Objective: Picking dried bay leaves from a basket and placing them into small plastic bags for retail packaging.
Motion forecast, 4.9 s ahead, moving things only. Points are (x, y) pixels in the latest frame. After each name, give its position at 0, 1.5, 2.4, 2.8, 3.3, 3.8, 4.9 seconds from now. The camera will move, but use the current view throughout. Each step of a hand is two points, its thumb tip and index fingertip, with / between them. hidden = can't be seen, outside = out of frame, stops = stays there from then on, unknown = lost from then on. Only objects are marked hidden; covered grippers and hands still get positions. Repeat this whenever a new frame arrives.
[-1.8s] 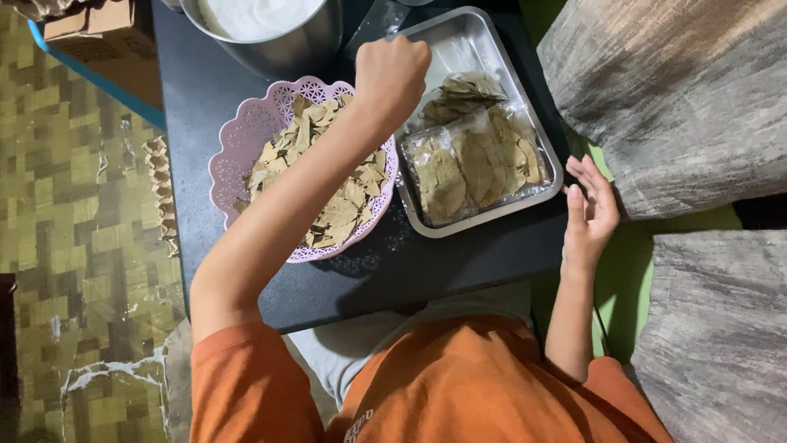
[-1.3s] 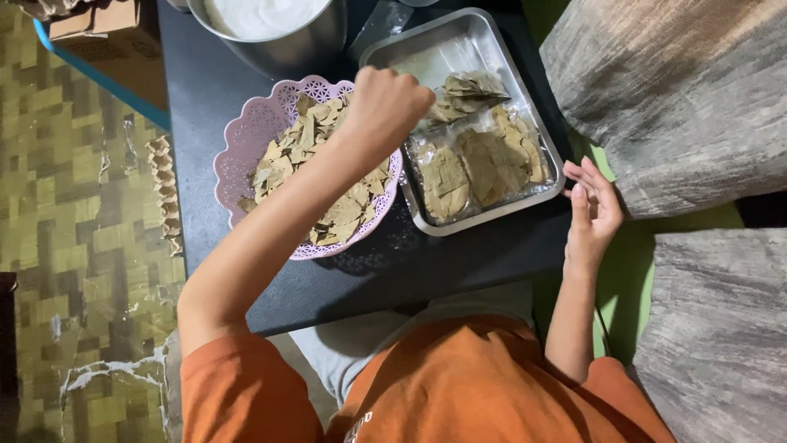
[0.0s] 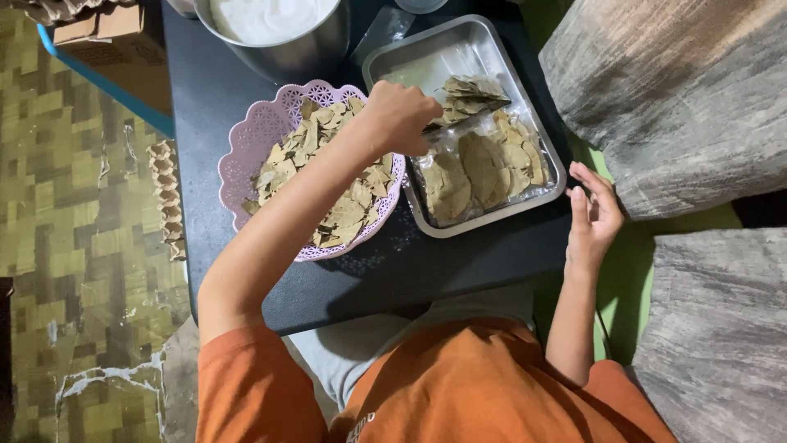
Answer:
empty clear plastic bag: hidden (394, 67) (201, 84) (198, 84) (202, 87) (197, 89) (186, 91)
clear packet of bay leaves: (473, 94) (473, 94) (473, 94) (473, 94) (473, 94) (473, 94) (484, 143)
left hand: (421, 133)/(413, 129) (384, 31)/(379, 51) (175, 68)/(176, 63) (164, 68)/(168, 64) (168, 74)/(170, 70) (166, 80)/(166, 74) (152, 81)/(153, 74)
right hand: (579, 186)/(578, 168) (579, 189)/(592, 164) (426, 78)/(413, 75) (438, 111)/(423, 105) (444, 120)/(428, 108) (440, 100)/(426, 85) (490, 101)/(472, 95)

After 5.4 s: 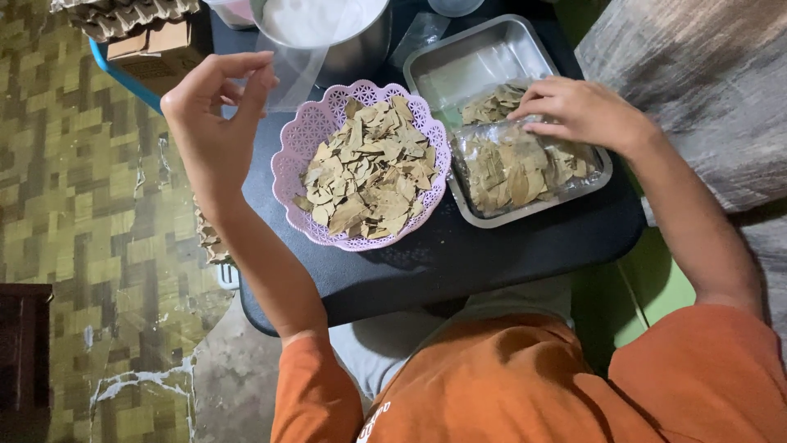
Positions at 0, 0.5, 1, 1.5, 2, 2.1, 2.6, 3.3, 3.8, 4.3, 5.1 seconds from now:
empty clear plastic bag: (295, 76) (294, 75) (287, 76) (386, 124) (380, 120) (374, 124) (401, 126) (370, 125) stops
clear packet of bay leaves: (497, 103) (497, 103) (497, 103) (497, 103) (497, 103) (497, 103) (497, 103) (507, 86) (552, 99) (572, 139) (568, 140)
left hand: (267, 64)/(271, 58) (267, 64)/(271, 59) (256, 67)/(260, 60) (378, 130)/(370, 125) (350, 134)/(347, 138) (342, 129)/(339, 135) (393, 123)/(388, 126) (352, 118)/(347, 121) (341, 118)/(337, 118) stops
right hand: (532, 132)/(512, 118) (511, 194)/(488, 160) (516, 196)/(492, 165) (429, 156)/(421, 96) (489, 65)/(469, 28) (493, 50)/(488, 32) (483, 80)/(454, 44) (530, 81)/(507, 60) (563, 109)/(527, 75) (563, 136)/(586, 102) (534, 95)/(529, 47)

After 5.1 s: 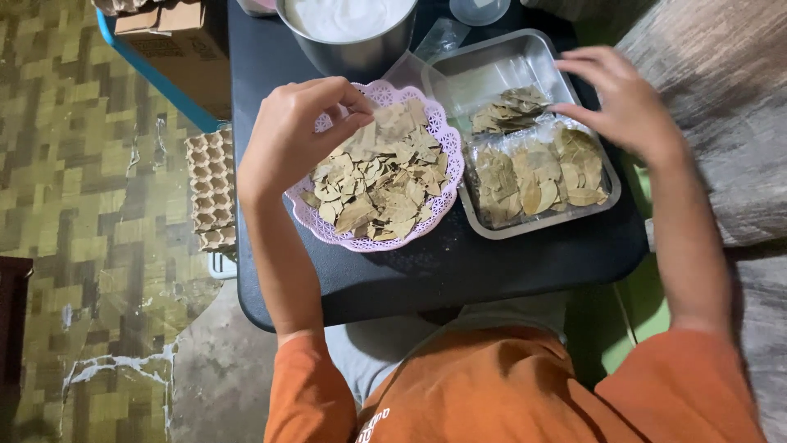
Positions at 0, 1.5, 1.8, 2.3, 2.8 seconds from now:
clear packet of bay leaves: (518, 107) (535, 82) (539, 76) (557, 86) (563, 90)
right hand: (554, 114)/(553, 66) (516, 68)/(547, 40) (527, 51)/(544, 28) (554, 55)/(580, 52) (566, 69)/(582, 44)

